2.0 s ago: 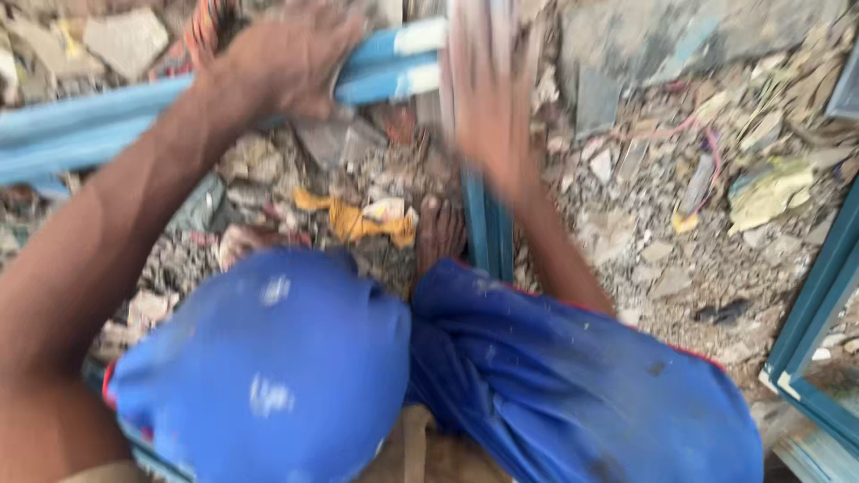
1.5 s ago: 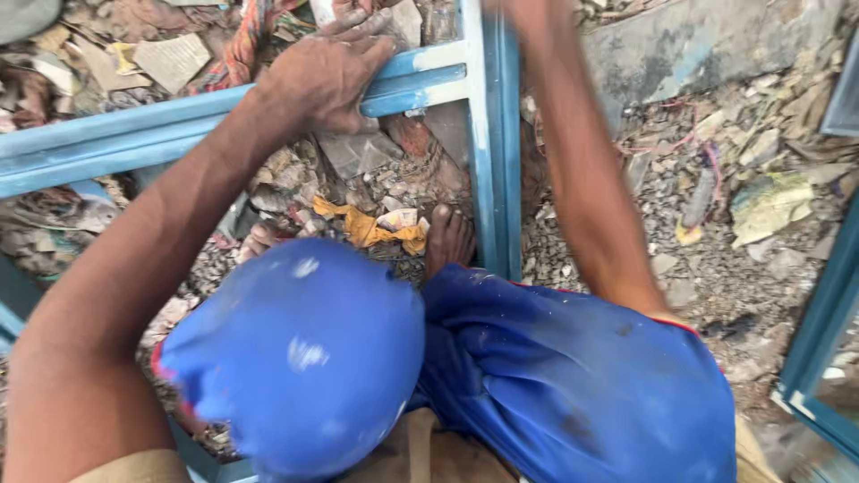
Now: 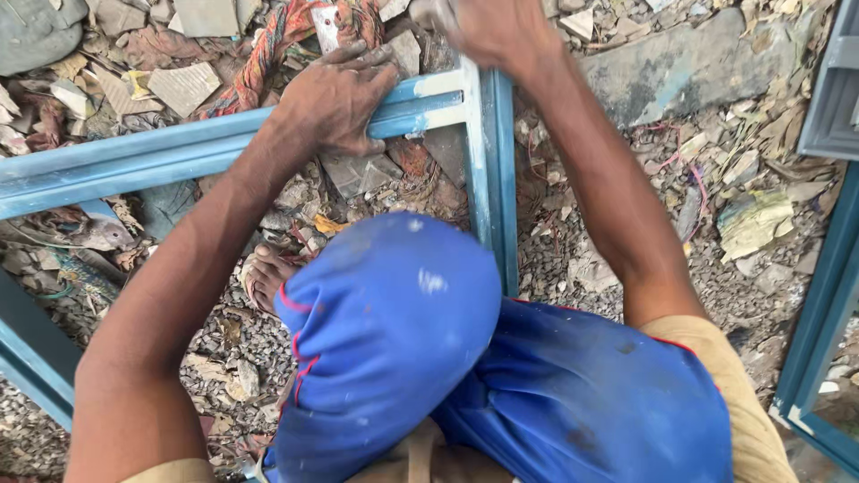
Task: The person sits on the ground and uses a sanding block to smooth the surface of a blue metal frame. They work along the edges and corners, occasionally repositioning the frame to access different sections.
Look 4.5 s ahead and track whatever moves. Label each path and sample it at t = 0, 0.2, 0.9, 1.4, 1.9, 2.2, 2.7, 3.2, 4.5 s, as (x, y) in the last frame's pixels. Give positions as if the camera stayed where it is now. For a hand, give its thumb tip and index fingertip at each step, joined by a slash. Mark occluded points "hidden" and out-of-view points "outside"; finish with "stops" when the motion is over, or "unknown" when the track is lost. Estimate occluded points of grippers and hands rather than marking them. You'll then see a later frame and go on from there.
blue metal frame: (396, 107) (397, 109) (394, 106) (400, 110) (382, 117) (368, 109) (340, 116) (332, 120) (320, 122)
red sandpaper piece: (440, 13) (487, 98) (470, 162) (476, 197) (483, 207) (566, 200) (411, 101) (394, 117) (380, 123)
left hand: (379, 151)/(383, 74) (377, 152)/(380, 74) (376, 146)/(384, 69) (370, 149)/(375, 73) (452, 134)/(453, 13) (445, 211)/(500, 115) (321, 164)/(317, 56) (310, 168)/(320, 91) (299, 166)/(310, 97)
right hand: (448, 31)/(462, 32) (449, 136)/(459, 67) (454, 165)/(476, 131) (453, 181)/(463, 150) (465, 213)/(479, 176) (547, 211)/(582, 172) (366, 128)/(407, 73) (349, 135)/(400, 77) (348, 134)/(414, 75)

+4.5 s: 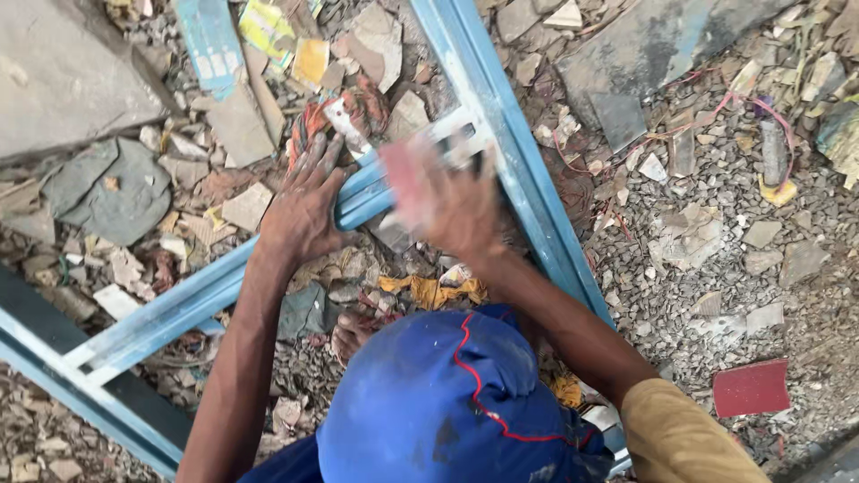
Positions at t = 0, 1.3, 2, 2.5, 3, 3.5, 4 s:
blue metal frame: (360, 195) (376, 185) stops
red sandpaper piece: (409, 177) (454, 161) (416, 207) (419, 206) (422, 207) (406, 212) (494, 156)
right hand: (385, 197)/(426, 125) (414, 202)/(435, 149) (428, 211)/(439, 157) (441, 202)/(450, 157) (439, 210)/(456, 162) (426, 209)/(443, 161) (463, 197)/(468, 167)

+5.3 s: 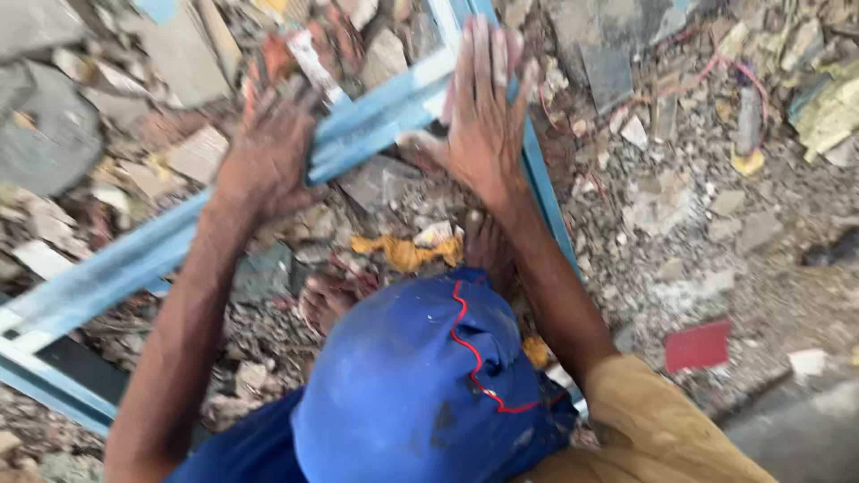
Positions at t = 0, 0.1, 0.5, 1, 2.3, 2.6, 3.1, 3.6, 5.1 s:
red sandpaper piece: (486, 60) (486, 89) (485, 88) (492, 98) (491, 136) (472, 109) (445, 124) (444, 123) (510, 65)
left hand: (322, 196)/(308, 109) (323, 196)/(308, 105) (323, 190)/(306, 115) (323, 192)/(311, 118) (327, 194)/(316, 110) (329, 193)/(316, 115) (328, 193)/(316, 114) (329, 193)/(310, 118) (334, 198)/(314, 130)
right hand: (401, 161)/(477, 58) (412, 167)/(479, 66) (453, 119)/(468, 56) (448, 140)/(476, 74) (433, 188)/(477, 117) (464, 157)/(466, 99) (444, 153)/(426, 105) (439, 157)/(429, 109) (479, 82)/(510, 47)

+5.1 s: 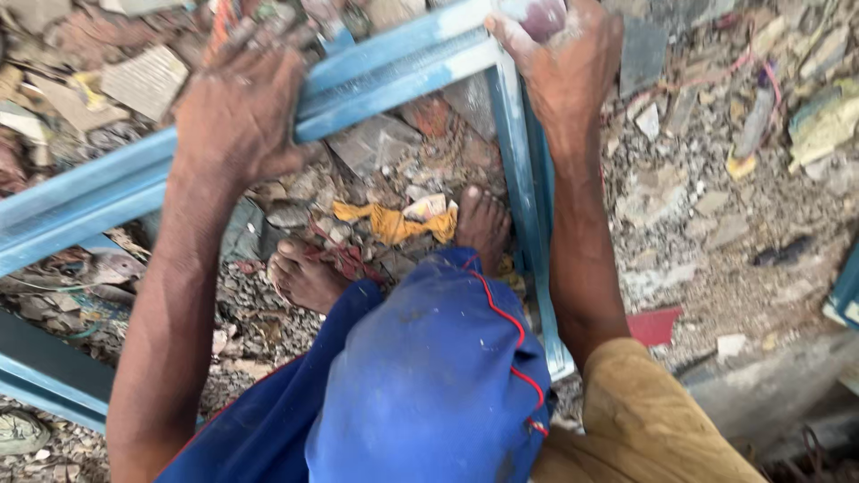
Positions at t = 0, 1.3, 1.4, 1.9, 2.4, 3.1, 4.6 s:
blue metal frame: (342, 87) (338, 77) (336, 75) (320, 87) (332, 64) (339, 58) (344, 81)
red sandpaper piece: (534, 19) (462, 16) outside (340, 43) (394, 6) hidden (431, 79)
left hand: (310, 148)/(291, 61) (310, 134)/(293, 47) (309, 132)/(291, 53) (315, 122)/(286, 37) (316, 120)/(289, 35) (313, 118)/(285, 40) (315, 133)/(289, 53)
right hand: (496, 35)/outside (439, 32)/(462, 6) (465, 24)/outside (352, 60)/(335, 24) (390, 14)/outside unknown

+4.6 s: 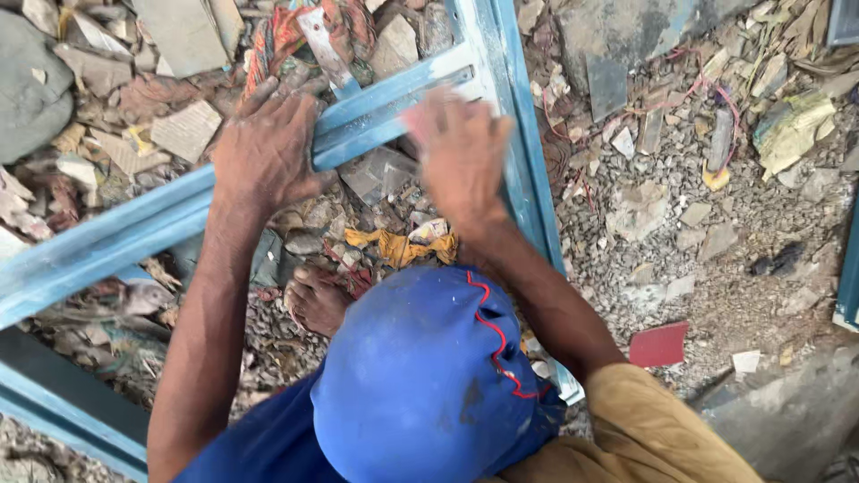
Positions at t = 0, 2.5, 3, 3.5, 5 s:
blue metal frame: (352, 127) (230, 192) outside outside hidden
red sandpaper piece: (427, 121) hidden outside outside hidden
flat metal scraper blade: (607, 85) outside outside hidden hidden
left hand: (327, 173)/(305, 107) outside outside outside unknown
right hand: (416, 133)/(415, 93) outside outside outside unknown

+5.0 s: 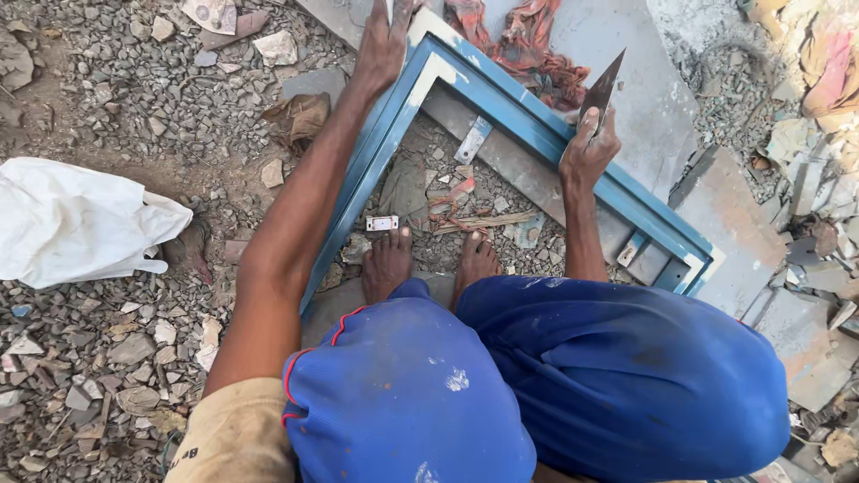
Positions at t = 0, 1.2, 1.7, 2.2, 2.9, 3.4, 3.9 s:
blue metal frame: (483, 87) (469, 109) (447, 104) (447, 104) (443, 100) (445, 103) (452, 113)
red sandpaper piece: (392, 13) (337, 85) (324, 20) (251, 41) (241, 79) (241, 79) hidden
flat metal scraper blade: (603, 91) outside (546, 80) (466, 138) (429, 151) (351, 204) (392, 206)
red crumpled rag: (523, 47) outside hidden hidden hidden hidden hidden
left hand: outside (341, 96)/(323, 74) (335, 40)/(317, 13) (280, 43)/(266, 38) (343, 114)/(341, 105) (298, 110)/(350, 116) (295, 104)/(346, 109)
right hand: (596, 109)/(590, 107) outside (570, 98)/(528, 102) (454, 152)/(476, 116) (424, 168)/(435, 151) (375, 206)/(368, 197) (382, 197)/(382, 202)

